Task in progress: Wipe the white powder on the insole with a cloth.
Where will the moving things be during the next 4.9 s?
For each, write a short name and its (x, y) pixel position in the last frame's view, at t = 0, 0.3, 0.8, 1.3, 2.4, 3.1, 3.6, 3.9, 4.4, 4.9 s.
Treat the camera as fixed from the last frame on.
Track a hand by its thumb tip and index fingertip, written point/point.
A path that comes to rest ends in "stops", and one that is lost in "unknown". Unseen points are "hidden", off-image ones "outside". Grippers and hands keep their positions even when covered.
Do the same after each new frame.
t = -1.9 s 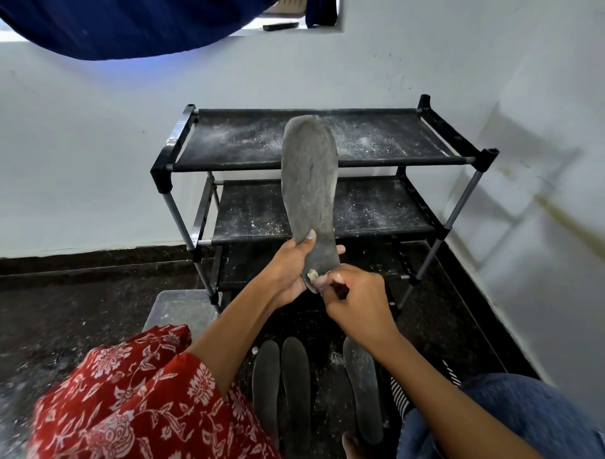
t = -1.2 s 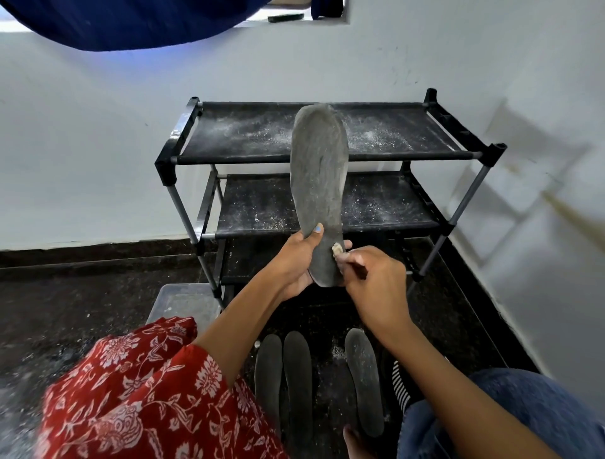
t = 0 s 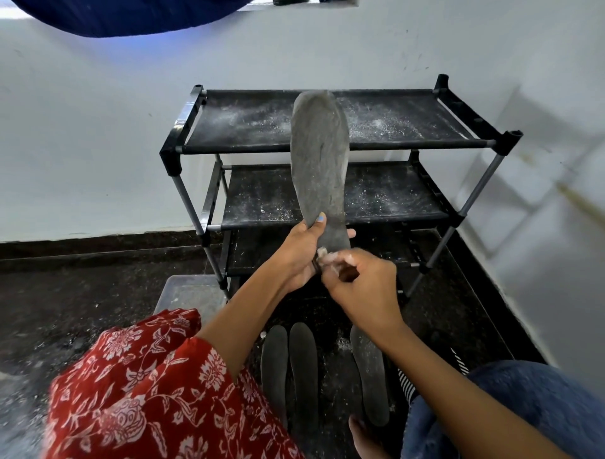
gray insole: (320, 184) (320, 188) (323, 196) (318, 198) (328, 202) (324, 244) (327, 261) (338, 273) (338, 282) (334, 285)
small cream cloth: (322, 254) (318, 259) (346, 256) (346, 243) (350, 223) (347, 258) (340, 252) (353, 230) (360, 228) (353, 239)
left hand: (324, 214)/(342, 224) (323, 217)/(339, 225) (322, 226)/(337, 231) (321, 227)/(336, 232) (331, 234)/(349, 238) (328, 234)/(337, 235) (330, 248)/(335, 244) (343, 262)/(350, 258) (348, 267)/(355, 261) (339, 272)/(352, 265)
right hand: (330, 268)/(323, 257) (327, 271)/(321, 266) (349, 269)/(346, 268) (353, 255)/(350, 256) (354, 238)/(350, 230) (346, 262)/(344, 259) (343, 257)/(336, 245) (357, 238)/(354, 230) (363, 231)/(362, 226) (357, 245)/(353, 237)

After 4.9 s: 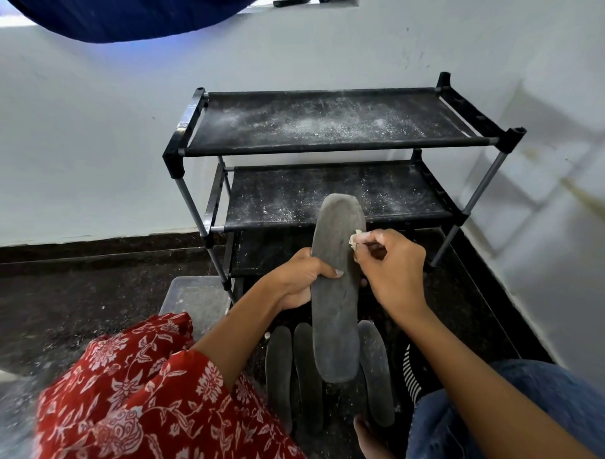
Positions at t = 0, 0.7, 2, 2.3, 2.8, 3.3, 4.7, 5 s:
gray insole: (337, 285) (339, 318) (343, 335) (342, 336) (338, 331) (323, 289) (330, 364) (335, 368)
small cream cloth: (355, 239) (350, 230) (351, 238) (340, 241) (359, 237) (355, 256) (343, 371) (346, 381)
left hand: (342, 272)/(354, 265) (342, 280)/(361, 278) (344, 293)/(365, 255) (343, 293)/(367, 266) (344, 289)/(367, 265) (317, 256)/(329, 239) (323, 362)/(328, 358) (334, 374)/(334, 378)
right hand: (360, 245)/(355, 237) (355, 236)/(350, 228) (359, 243)/(350, 234) (350, 250)/(340, 239) (365, 241)/(360, 236) (358, 256)/(358, 266) (343, 369)/(344, 363) (340, 371)/(347, 372)

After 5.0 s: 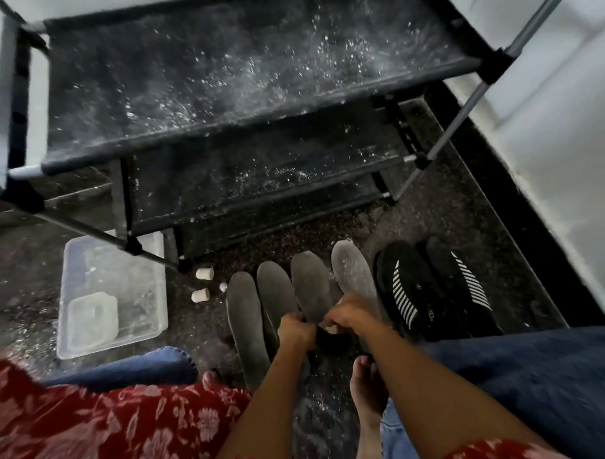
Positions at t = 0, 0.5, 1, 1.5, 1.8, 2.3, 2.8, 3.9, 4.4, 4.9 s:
gray insole: (358, 286) (358, 286) (359, 295) (357, 298) (354, 302) (353, 261) (344, 253) (348, 266) (370, 293) (359, 319)
small cream cloth: (331, 327) (333, 342) (363, 310) (363, 310) (363, 316) (377, 294) (417, 352) (511, 210) (429, 132) (393, 132)
left hand: (316, 322)/(316, 329) (323, 333)/(321, 332) (332, 322)/(321, 321) (354, 315)/(357, 313) (339, 311)/(347, 309) (329, 280)/(339, 281) (311, 236)/(354, 264) (293, 121)/(412, 158) (359, 159)/(469, 201) (349, 186)/(459, 225)
right hand: (322, 319)/(330, 317) (322, 336)/(327, 334) (370, 302)/(372, 302) (362, 304)/(371, 304) (358, 310)/(370, 308) (384, 296)/(379, 281) (424, 341)/(449, 345) (505, 201)/(519, 156) (443, 156)/(419, 141) (406, 164)/(389, 153)

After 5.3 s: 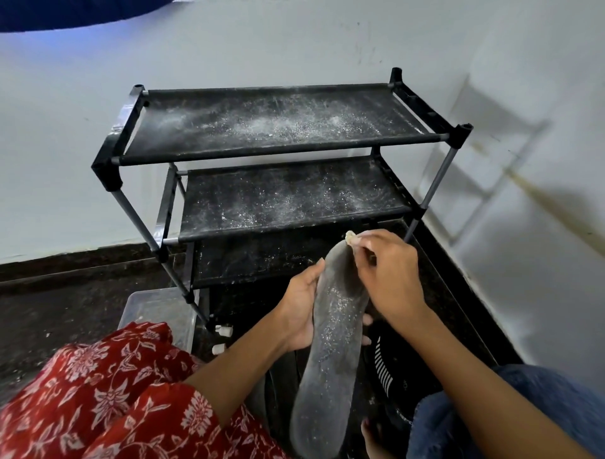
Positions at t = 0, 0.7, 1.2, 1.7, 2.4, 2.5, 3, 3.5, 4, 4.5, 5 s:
gray insole: (335, 344) (337, 352) (338, 351) (340, 348) (330, 338) (326, 338) (341, 342) (338, 336) (328, 335) (334, 331) (360, 303)
small cream cloth: (351, 238) (341, 244) (321, 257) (342, 246) (348, 244) (351, 255) (318, 260) (311, 266) (303, 272) (308, 284) (335, 272)
left hand: (329, 260)/(369, 284) (341, 271)/(359, 266) (338, 273)/(356, 262) (344, 272)/(361, 260) (332, 262)/(349, 258) (325, 258)/(344, 258) (313, 248)/(349, 267) (310, 245)/(347, 265) (304, 246)/(341, 266) (311, 240)/(350, 259) (345, 234)/(367, 246)
right hand: (357, 245)/(354, 243) (348, 251)/(339, 241) (327, 270)/(320, 265) (352, 261)/(343, 248) (354, 262)/(348, 253) (358, 267)/(350, 259) (326, 269)/(315, 263) (321, 274)/(308, 267) (316, 283)/(300, 280) (319, 289)/(305, 285) (346, 272)/(332, 276)

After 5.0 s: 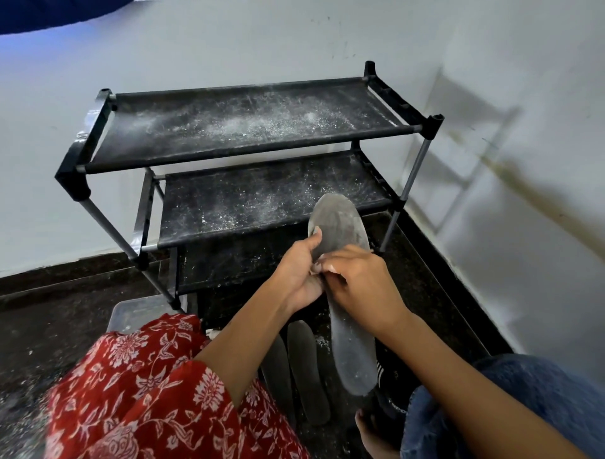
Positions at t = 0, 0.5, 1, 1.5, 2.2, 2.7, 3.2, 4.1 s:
gray insole: (342, 298) (332, 298) (327, 290) (327, 288) (336, 291) (342, 292) (333, 294) (336, 285)
small cream cloth: (315, 269) (308, 276) (307, 279) (329, 237) (335, 237) (348, 228) (339, 231) (327, 242)
left hand: (324, 230)/(346, 241) (315, 235)/(338, 247) (312, 239)/(330, 244) (318, 241)/(334, 246) (330, 246)/(347, 254) (334, 244)/(350, 252) (328, 245)/(345, 251) (326, 237)/(346, 246)
right hand: (324, 269)/(312, 273) (320, 275)/(310, 284) (319, 278)/(307, 285) (342, 243)/(329, 233) (349, 244)/(335, 234) (363, 234)/(350, 225) (350, 243)/(339, 233) (342, 251)/(329, 244)

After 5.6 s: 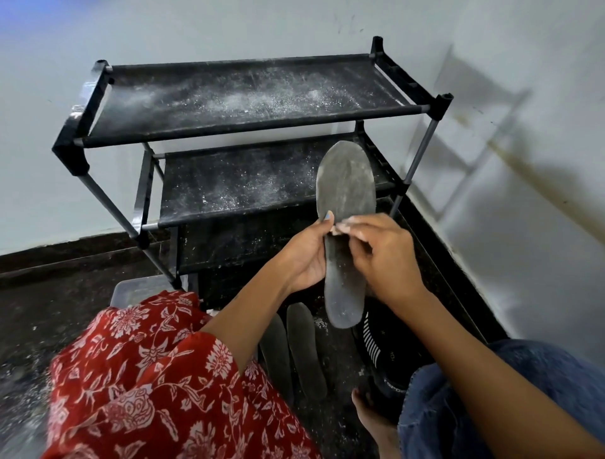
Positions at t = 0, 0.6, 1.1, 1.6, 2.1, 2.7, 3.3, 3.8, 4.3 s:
gray insole: (343, 238) (340, 228) (336, 222) (332, 216) (336, 230) (330, 225) (333, 232) (327, 218) (336, 204)
small cream cloth: (337, 229) (329, 230) (320, 253) (317, 252) (339, 215) (345, 231) (349, 237) (312, 252) (322, 247)
left hand: (333, 214)/(355, 221) (323, 209)/(350, 218) (331, 218)/(348, 228) (324, 213)/(342, 220) (332, 225)/(349, 228) (324, 223)/(341, 227) (325, 227)/(340, 230) (320, 210)/(337, 220) (326, 210)/(349, 218)
right hand: (351, 238)/(338, 227) (342, 240)/(333, 231) (330, 257)/(323, 259) (332, 256)/(321, 259) (350, 230)/(341, 222) (352, 240)/(346, 239) (354, 240)/(353, 239) (323, 258)/(312, 259) (335, 260)/(323, 255)

